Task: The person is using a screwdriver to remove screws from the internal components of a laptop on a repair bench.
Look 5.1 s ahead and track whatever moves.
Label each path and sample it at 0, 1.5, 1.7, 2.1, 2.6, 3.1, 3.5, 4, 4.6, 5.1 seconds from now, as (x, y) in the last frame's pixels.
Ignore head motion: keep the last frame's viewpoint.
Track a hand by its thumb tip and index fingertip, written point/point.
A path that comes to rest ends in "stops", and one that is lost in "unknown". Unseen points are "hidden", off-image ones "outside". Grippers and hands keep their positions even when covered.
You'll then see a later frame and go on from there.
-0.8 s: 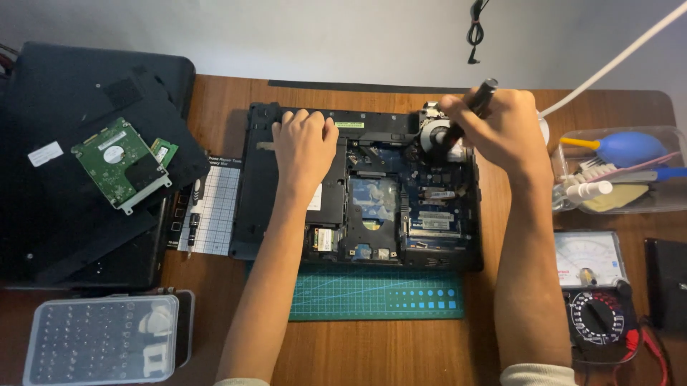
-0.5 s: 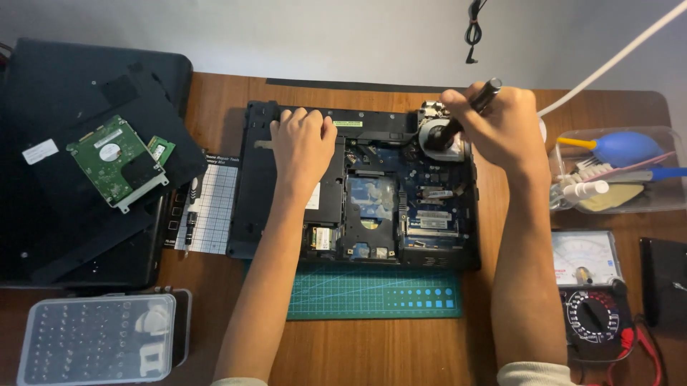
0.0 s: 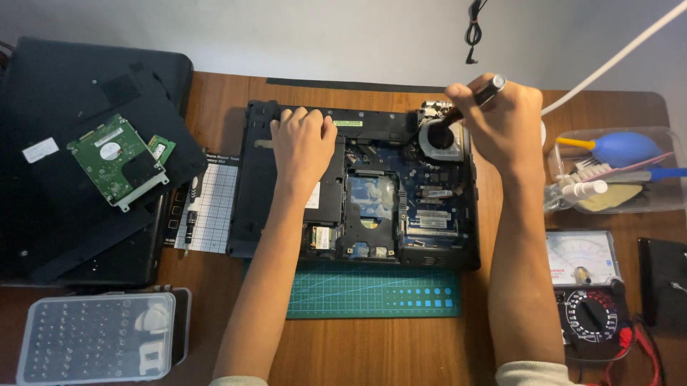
right hand: (448, 88)/(460, 104) (458, 82)/(462, 107) (454, 84)/(476, 117) (449, 93)/(461, 109) (450, 89)/(463, 104) (451, 88)/(490, 128) (453, 83)/(485, 124) (460, 75)/(481, 114) (460, 80)/(476, 104) (456, 93)/(472, 125)

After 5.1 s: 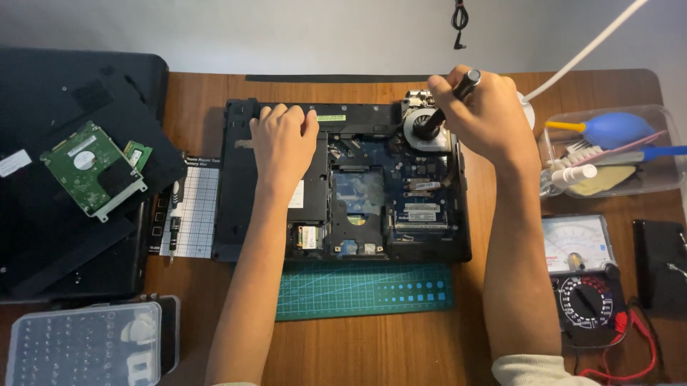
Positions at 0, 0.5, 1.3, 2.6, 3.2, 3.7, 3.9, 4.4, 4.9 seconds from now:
black-handled cleaning brush: (450, 103) (449, 98) (456, 100) (446, 104) (443, 102) (458, 88) (454, 99) (460, 105) (451, 100)
right hand: (435, 80)/(454, 114) (440, 68)/(468, 105) (443, 71)/(473, 111) (411, 114)/(428, 104) (404, 100)/(427, 120) (417, 97)/(460, 83) (416, 83)/(438, 99) (423, 87)/(456, 123) (423, 80)/(450, 95)

